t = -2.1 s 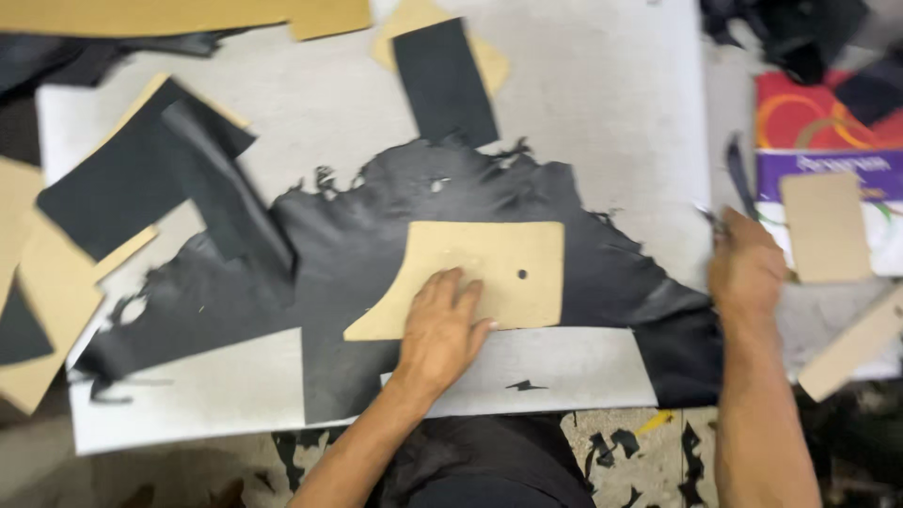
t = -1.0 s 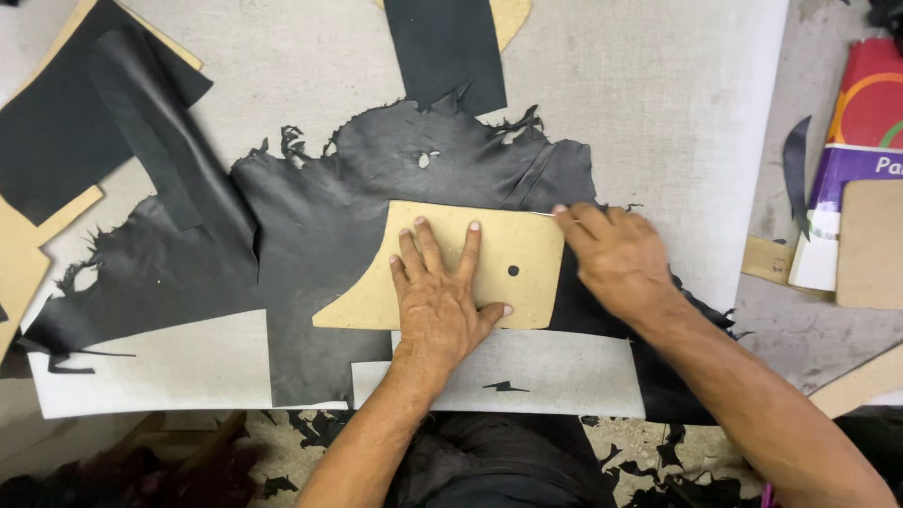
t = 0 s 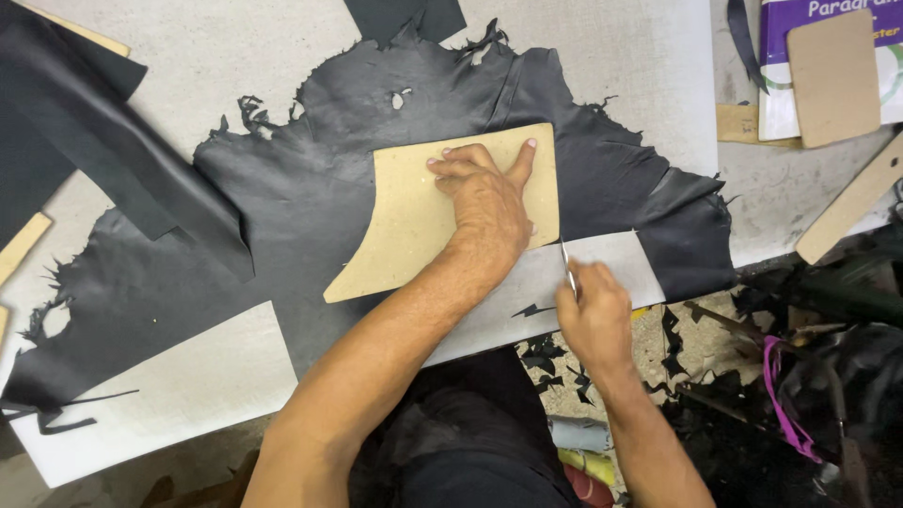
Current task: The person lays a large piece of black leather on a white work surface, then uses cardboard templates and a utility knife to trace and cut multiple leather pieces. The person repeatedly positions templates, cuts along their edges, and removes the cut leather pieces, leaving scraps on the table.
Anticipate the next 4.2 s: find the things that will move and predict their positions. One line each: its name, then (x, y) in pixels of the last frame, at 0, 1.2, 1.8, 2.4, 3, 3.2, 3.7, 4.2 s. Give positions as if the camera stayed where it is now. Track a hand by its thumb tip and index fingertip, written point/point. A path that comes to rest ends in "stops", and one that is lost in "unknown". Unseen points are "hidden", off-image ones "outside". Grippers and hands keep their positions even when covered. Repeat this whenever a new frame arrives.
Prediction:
metal cutting knife: (569, 268) (318, 342) (440, 281) (295, 293) (343, 211) (343, 122) (421, 231) (419, 395)
curved cardboard template with hole: (451, 209) (480, 191) (474, 193) (461, 177) (462, 193) (465, 200) (438, 198) outside
left hand: (524, 223)/(525, 134) (396, 231)/(433, 210) (378, 254)/(419, 215) (474, 305)/(421, 262) (467, 306)/(417, 260) (470, 304)/(420, 259) (414, 263)/(375, 235) outside
right hand: (565, 265)/(568, 254) (377, 330)/(368, 307) (514, 279)/(478, 262) (386, 259)/(348, 252) (423, 224)/(376, 220) (422, 138)/(388, 155) (483, 192)/(449, 168) (434, 329)/(419, 327)

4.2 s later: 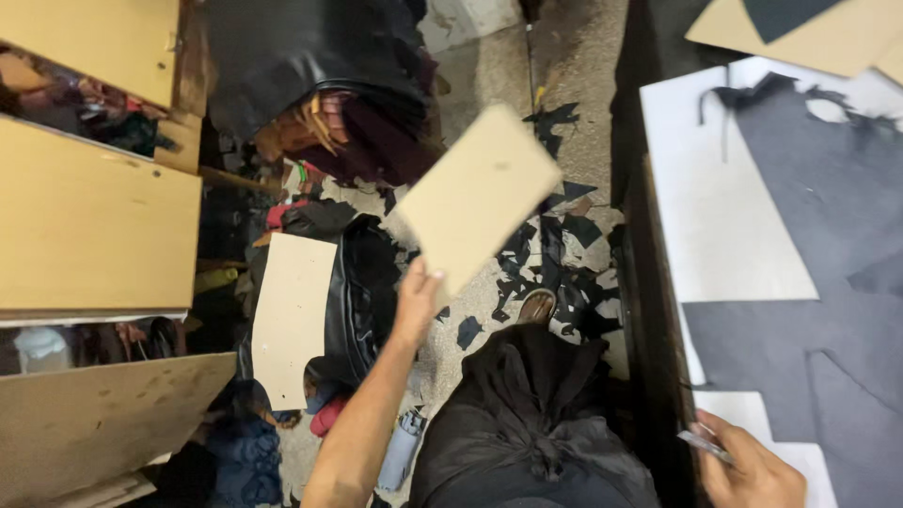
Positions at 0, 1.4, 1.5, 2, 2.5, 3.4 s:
metal cutting knife: (705, 446) outside outside outside outside outside
curved black leather cutout: (868, 423) (894, 497) outside (830, 494) outside outside
left hand: (442, 276)/(444, 261) (781, 463)/(826, 479) (796, 451)/(847, 468) (706, 341)/(754, 351) outside outside
right hand: (702, 437)/(705, 421) outside outside outside (789, 361)/(888, 408) (788, 344)/(875, 382)

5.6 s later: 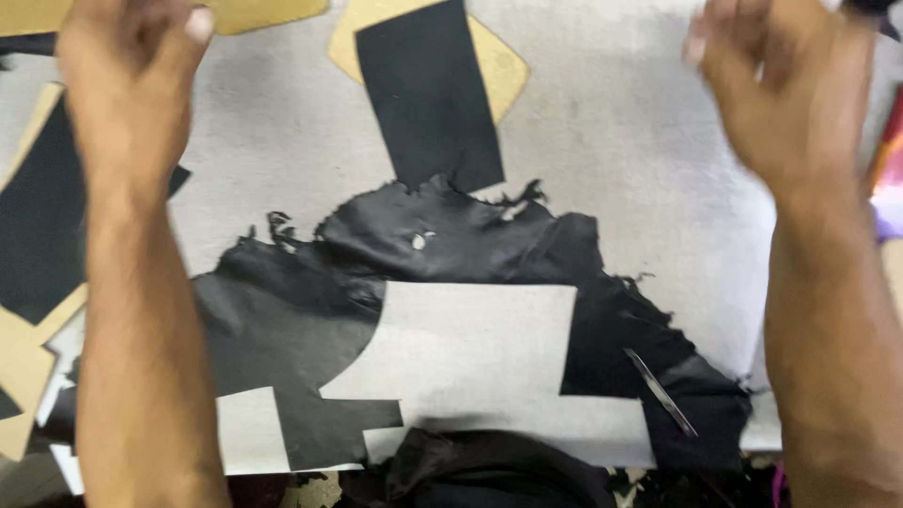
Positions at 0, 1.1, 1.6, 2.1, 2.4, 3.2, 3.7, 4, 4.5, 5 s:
large ragged black leather hide: (303, 317) (323, 323) (321, 336) (319, 326) (326, 317) (303, 305) (295, 313) (301, 309) stops
metal cutting knife: (660, 392) (764, 480) (596, 307) (646, 313) (690, 351) (897, 322) (867, 360) (458, 420) (401, 485) outside
small rectangular cardboard template: (893, 275) (893, 275) (893, 275) (893, 275) (893, 275) outside (829, 263) (402, 391) outside hidden

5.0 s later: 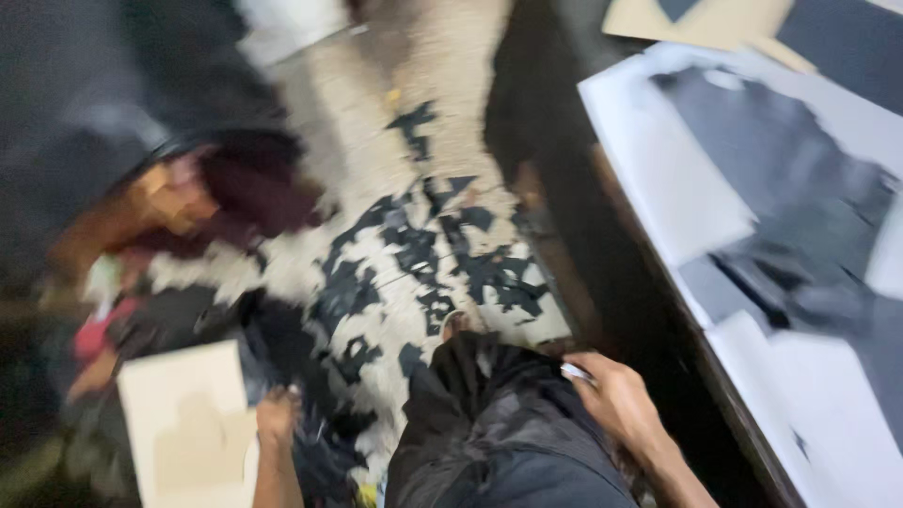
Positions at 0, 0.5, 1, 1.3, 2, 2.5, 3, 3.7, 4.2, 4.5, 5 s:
large ragged black leather hide: (811, 226) (811, 226) (811, 226) (811, 226) (811, 226) (811, 226) (811, 226) (811, 226) (811, 226) (809, 245) (861, 246)
metal cutting knife: (576, 373) (655, 429) (794, 453) (789, 450) hidden hidden hidden (776, 445) outside (853, 472) (856, 478)
long cardboard template with red writing: outside outside outside outside outside outside outside outside outside outside (893, 397)
wide angular cardboard template: (718, 18) (718, 18) (718, 18) (674, 26) (725, 98) (724, 90) (724, 90) hidden hidden hidden hidden
tapered black leather piece: outside outside (717, 3) (745, 9) (801, 22) (847, 7) stops
left hand: (297, 371)/(299, 372) (526, 267)/(527, 253) (695, 61)/(720, 8) (646, 78)/(673, 3) (776, 127)/(793, 59) (750, 22)/outside (682, 8)/outside (847, 258)/(878, 265) (833, 402)/(861, 386) (772, 303)/(773, 281) (833, 303)/(824, 292)
right hand: (573, 379)/(571, 360) (647, 422)/(654, 410) (795, 448)/(804, 446) (811, 449)/(815, 451) (785, 419)/(785, 420) unknown

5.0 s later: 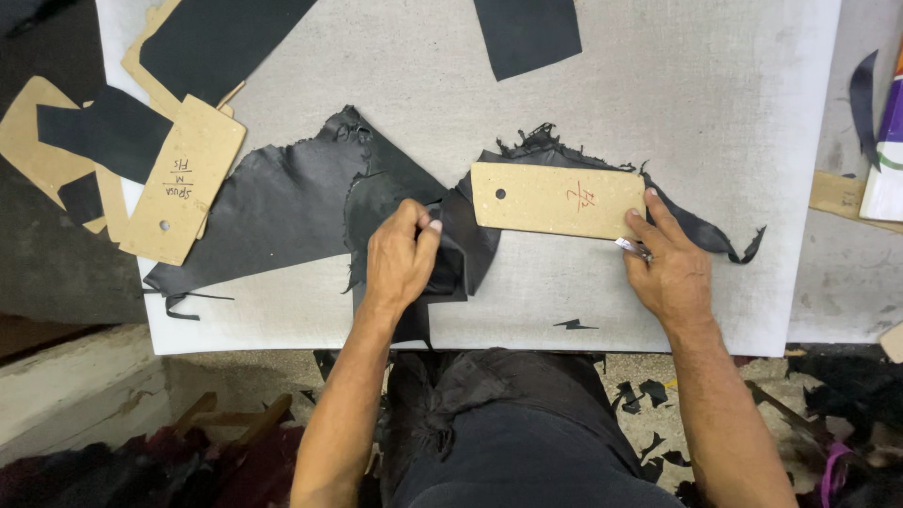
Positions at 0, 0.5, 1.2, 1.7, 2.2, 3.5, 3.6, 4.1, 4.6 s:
large ragged black leather hide: (374, 198) (381, 202) (382, 207) (353, 190) stops
metal cutting knife: (634, 248) (638, 249) (702, 226) (545, 165) (725, 202) (571, 309) (521, 246) (494, 249) (573, 251)
long cardboard template with red writing: (557, 200) (559, 201) (562, 201) (567, 207) (560, 210) (576, 214) (577, 211) (584, 216) (574, 214)
left hand: (435, 222)/(422, 224) (481, 223)/(476, 185) (528, 256)/(517, 210) (574, 284)/(560, 228) (569, 272)/(568, 218) (583, 198)/(560, 181) (594, 195)/(561, 186) (547, 187)/(599, 197) (514, 193)/(595, 194)
right hand: (627, 245)/(630, 214) (624, 246)/(633, 213) (677, 233)/(687, 193) (514, 184)/(499, 155) (692, 195)/(673, 182) (577, 318)/(577, 309) (520, 257)/(528, 252) (491, 247)/(498, 245) (521, 250)/(512, 237)

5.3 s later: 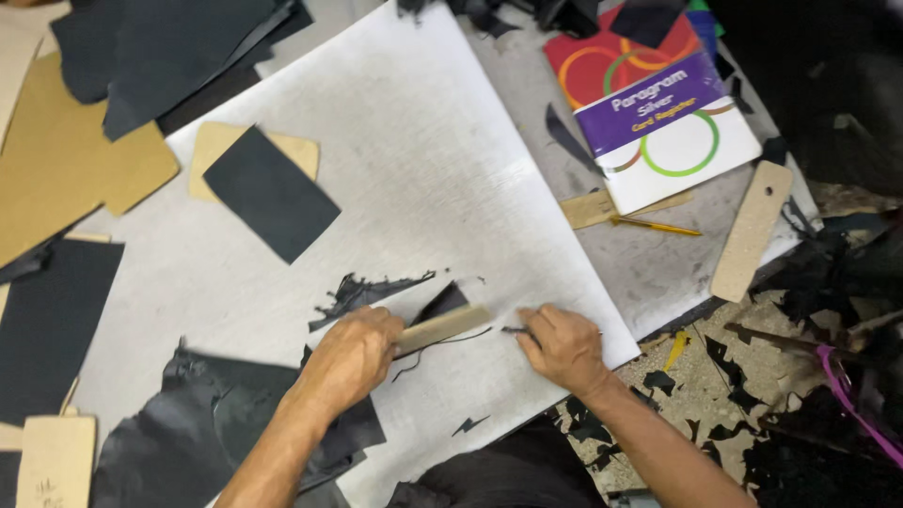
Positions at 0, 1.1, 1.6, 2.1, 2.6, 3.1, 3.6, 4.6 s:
large ragged black leather hide: (233, 409) (233, 409) (252, 401) (295, 396) (316, 366) (328, 362) (348, 353) (364, 350)
metal cutting knife: (519, 332) (534, 289) (503, 270) (588, 274) (536, 252) (515, 255) (548, 242) (581, 305)
long cardboard template with red writing: (423, 333) hidden hidden (489, 151) stops
rectangular black leather cutout: (440, 303) hidden hidden (546, 87) (546, 87) (546, 87) (546, 87) hidden
left hand: (395, 340)/(399, 318) (496, 463)/(508, 435) (265, 502)/(257, 487) (308, 364)/(282, 318) (326, 333)/(309, 296) (316, 305)/(301, 308) (330, 291)/(323, 290) (350, 260)/(346, 253)
right hand: (520, 334)/(522, 314) (519, 302)/(530, 294) (483, 287)/(492, 276) (581, 277)/(584, 269) (527, 255)/(541, 244) (501, 260)/(519, 257) (530, 262)/(540, 240) (510, 290)/(503, 286)

